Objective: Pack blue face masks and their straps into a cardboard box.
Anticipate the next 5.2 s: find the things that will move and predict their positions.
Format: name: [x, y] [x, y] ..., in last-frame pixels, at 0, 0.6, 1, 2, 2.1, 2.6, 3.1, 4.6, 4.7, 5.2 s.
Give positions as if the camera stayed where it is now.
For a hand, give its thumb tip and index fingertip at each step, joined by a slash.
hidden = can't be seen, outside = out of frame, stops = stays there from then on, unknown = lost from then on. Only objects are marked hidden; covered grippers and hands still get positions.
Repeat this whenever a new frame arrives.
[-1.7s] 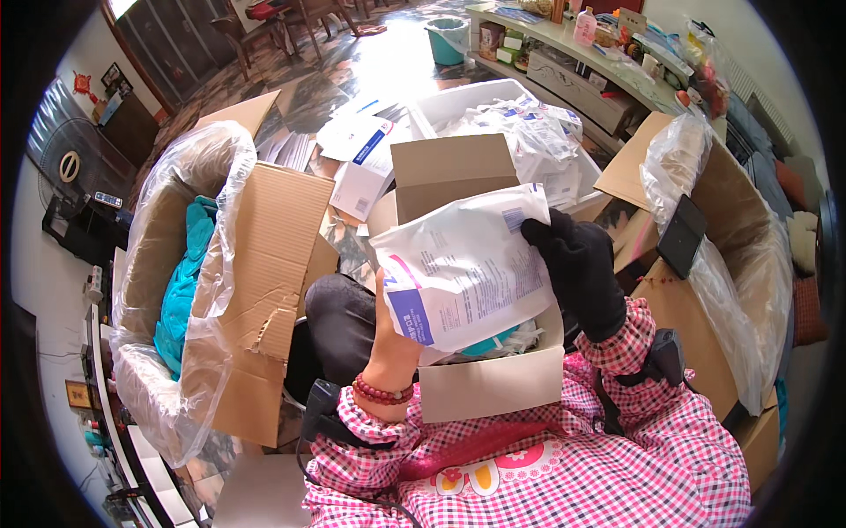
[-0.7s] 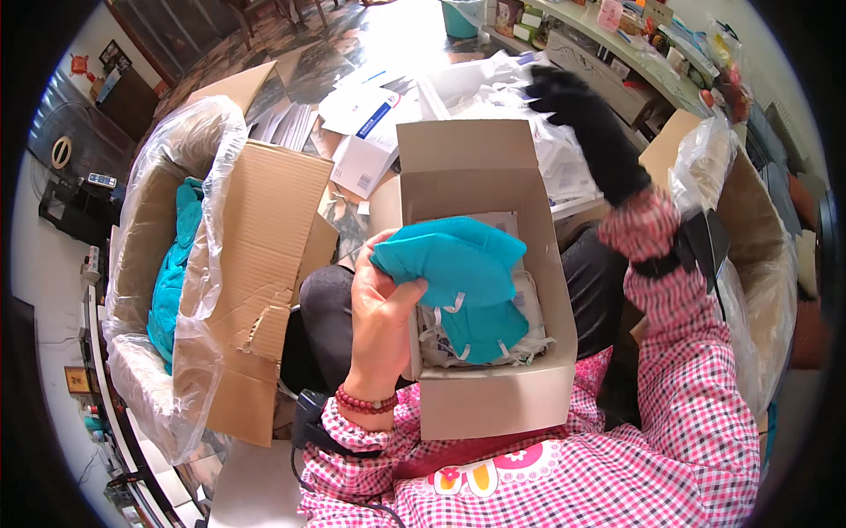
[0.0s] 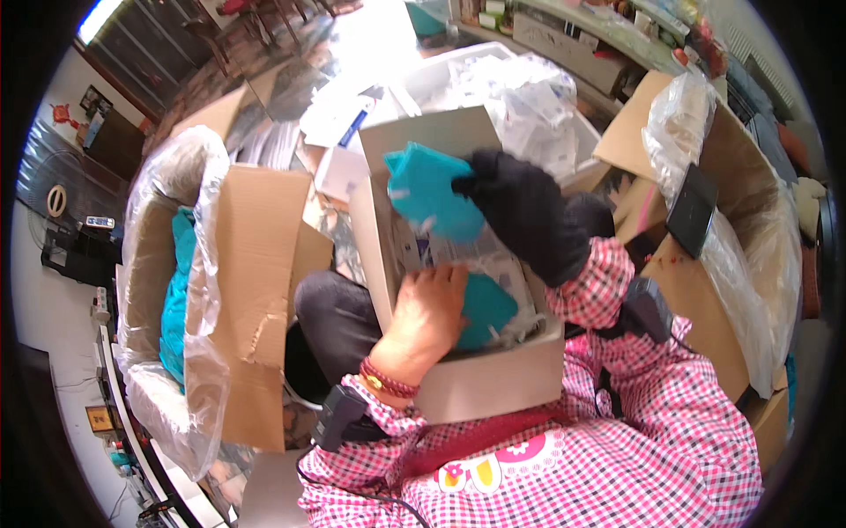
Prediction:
stack of blue face masks with white straps: [434, 193] [442, 232] [481, 217] [469, 195] [473, 199] [465, 274] [460, 275] [465, 264] [463, 272] [464, 293]
single blue face mask: [484, 310] [484, 310] [484, 310] [497, 295] [474, 266] hidden hidden hidden hidden hidden
left hand: [463, 316]/[464, 270] [456, 269]/[445, 251] [423, 237]/[403, 227] [470, 295]/[464, 279] [452, 272]/[438, 263] [449, 240]/[420, 207] [466, 253]/[440, 214] [450, 239]/[426, 220] [450, 238]/[429, 231] [430, 230]/[439, 248]
right hand: [469, 191]/[463, 180] [472, 243]/[472, 226] [500, 227]/[503, 209] [494, 189]/[495, 171] [492, 193]/[486, 172] [462, 241]/[458, 199] [463, 267]/[446, 211] [467, 263]/[467, 203] [461, 270]/[458, 209] [462, 291]/[441, 230]

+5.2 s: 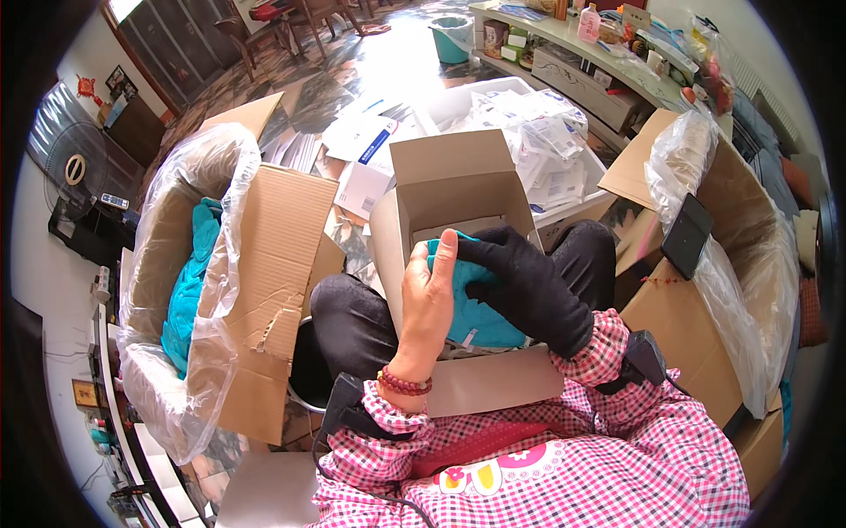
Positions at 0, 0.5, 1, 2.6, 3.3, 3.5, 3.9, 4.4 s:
stack of blue face masks with white straps: [475, 293] [471, 293] [494, 306] [522, 266] [510, 264] [515, 268] [538, 242] [551, 237]
left hand: [450, 233]/[454, 253] [453, 232]/[462, 250] [467, 264]/[474, 269] [475, 302]/[473, 267] [471, 283]/[462, 272] [467, 279]/[469, 276] [479, 298]/[475, 293] [434, 297]/[423, 265]
right hand: [473, 292]/[459, 233] [469, 290]/[465, 217] [494, 313]/[495, 258] [522, 260]/[513, 224] [515, 255]/[501, 227] [522, 256]/[507, 226] [544, 227]/[531, 203] [559, 218]/[547, 194]

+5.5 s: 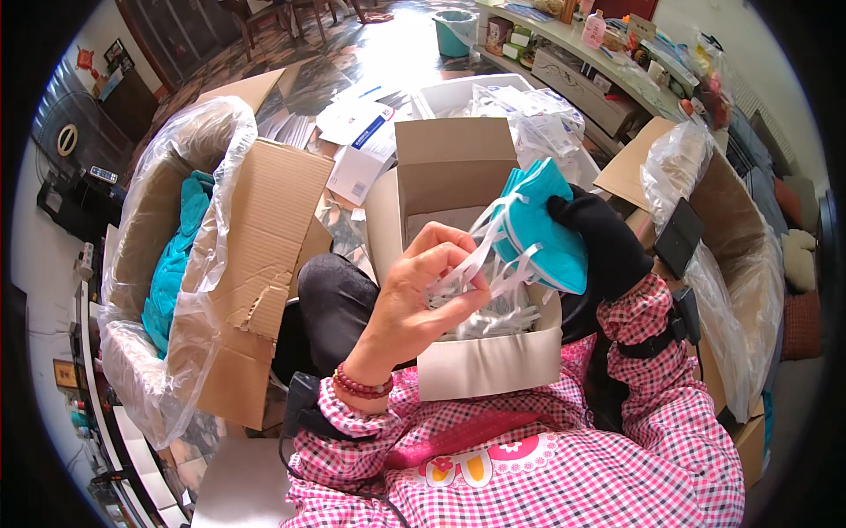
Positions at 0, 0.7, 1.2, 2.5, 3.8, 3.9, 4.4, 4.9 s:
stack of blue face masks with white straps: [539, 228] [529, 238] [535, 232] [516, 282] [479, 407] [497, 331] [523, 354] [560, 422]
left hand: [480, 294]/[477, 277] [497, 275]/[480, 253] [454, 267]/[436, 263] [477, 286]/[476, 210] [446, 257]/[447, 248] [437, 274]/[434, 266] [481, 343]/[491, 325] [496, 408]/[509, 387]
right hand: [551, 208]/[527, 200] [538, 220]/[513, 208] [540, 206]/[525, 193] [523, 275]/[506, 236] [502, 419]/[460, 390] [499, 368]/[470, 337] [515, 379]/[487, 287] [537, 454]/[500, 402]

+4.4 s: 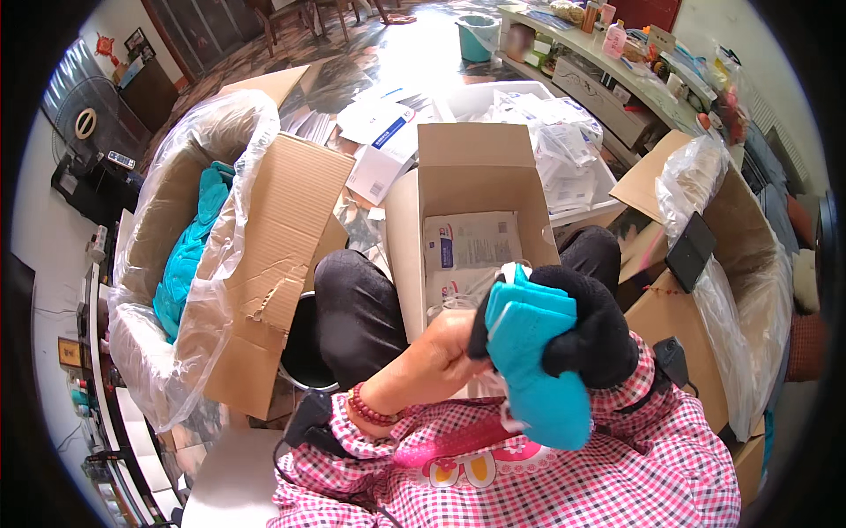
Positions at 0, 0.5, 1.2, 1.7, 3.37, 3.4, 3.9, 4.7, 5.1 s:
stack of blue face masks with white straps: [534, 356] [565, 425] [567, 376] [594, 433] [586, 268] [579, 262] [539, 254] [520, 278] [516, 277]
left hand: [494, 345]/[505, 327] [504, 409]/[519, 388] [502, 398]/[501, 384] [469, 445]/[437, 445] [320, 363]/[326, 364] [319, 361]/[325, 359] [321, 328]/[314, 318] [456, 275]/[445, 264] [451, 267]/[458, 236]
right hand: [525, 380]/[503, 289] [542, 455]/[509, 402] [540, 365]/[507, 348] [595, 459]/[553, 425] [581, 234]/[529, 210] [569, 224]/[518, 203] [544, 186]/[479, 190] [534, 216]/[465, 214] [529, 221]/[470, 217]

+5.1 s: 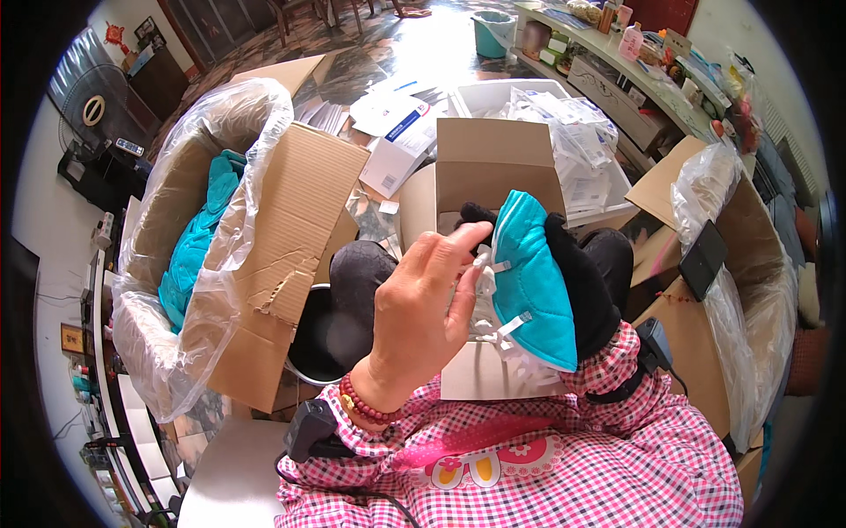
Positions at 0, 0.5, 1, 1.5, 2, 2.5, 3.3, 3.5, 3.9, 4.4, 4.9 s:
stack of blue face masks with white straps: [533, 279] [532, 279] [512, 283] [514, 291] [580, 391] [673, 240] [518, 206] [515, 205] [528, 200] [508, 205] [510, 252]
left hand: [468, 266]/[477, 235] [464, 269]/[474, 252] [471, 268]/[472, 255] [473, 280]/[475, 263] [495, 406]/[493, 393] [311, 338]/[314, 350] [457, 312]/[433, 247] [518, 313]/[485, 228] [518, 290]/[474, 230] [523, 268]/[478, 215] [504, 290]/[501, 261]
right hand: [548, 222]/[488, 215] [553, 221]/[485, 212] [539, 227]/[486, 218] [543, 233]/[491, 226] [523, 361]/[517, 365] [670, 205]/[630, 234] [554, 139]/[515, 118] [558, 140]/[519, 120] [557, 142]/[531, 139] [534, 152]/[519, 148] [514, 199]/[498, 201]

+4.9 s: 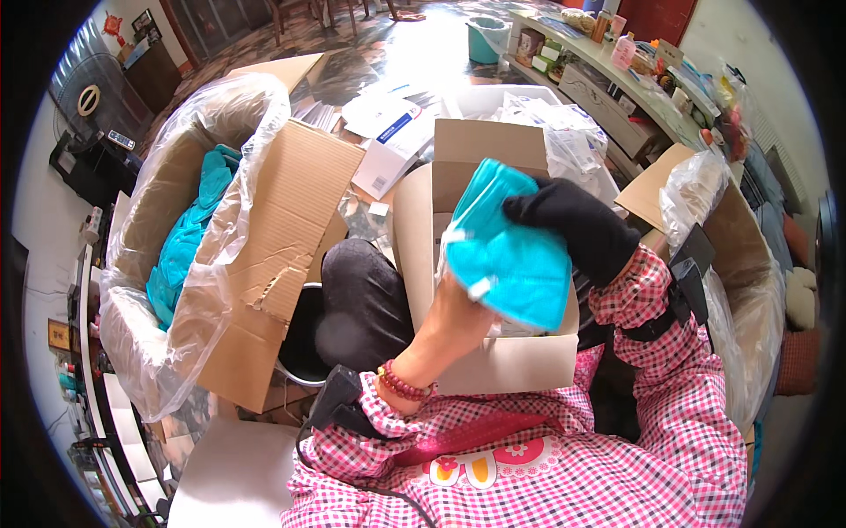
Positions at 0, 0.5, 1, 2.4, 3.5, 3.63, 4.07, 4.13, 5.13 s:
stack of blue face masks with white straps: [509, 248] [566, 177] [554, 181] [653, 218] [568, 363] [575, 400] [538, 329] [534, 328] [652, 303]
left hand: [502, 286]/[499, 257] [424, 298]/[426, 300] [405, 298]/[413, 320] [587, 353]/[567, 360] [511, 414]/[534, 383] [493, 430]/[510, 421] [490, 366]/[495, 340] [492, 367]/[494, 334] [327, 376]/[330, 396]
right hand: [515, 196]/[497, 198] [578, 140]/[556, 137] [566, 143]/[535, 139] [588, 227]/[593, 197] [562, 351]/[541, 333] [556, 392]/[527, 373] [550, 281]/[516, 284] [547, 281]/[512, 286] [630, 287]/[595, 294]

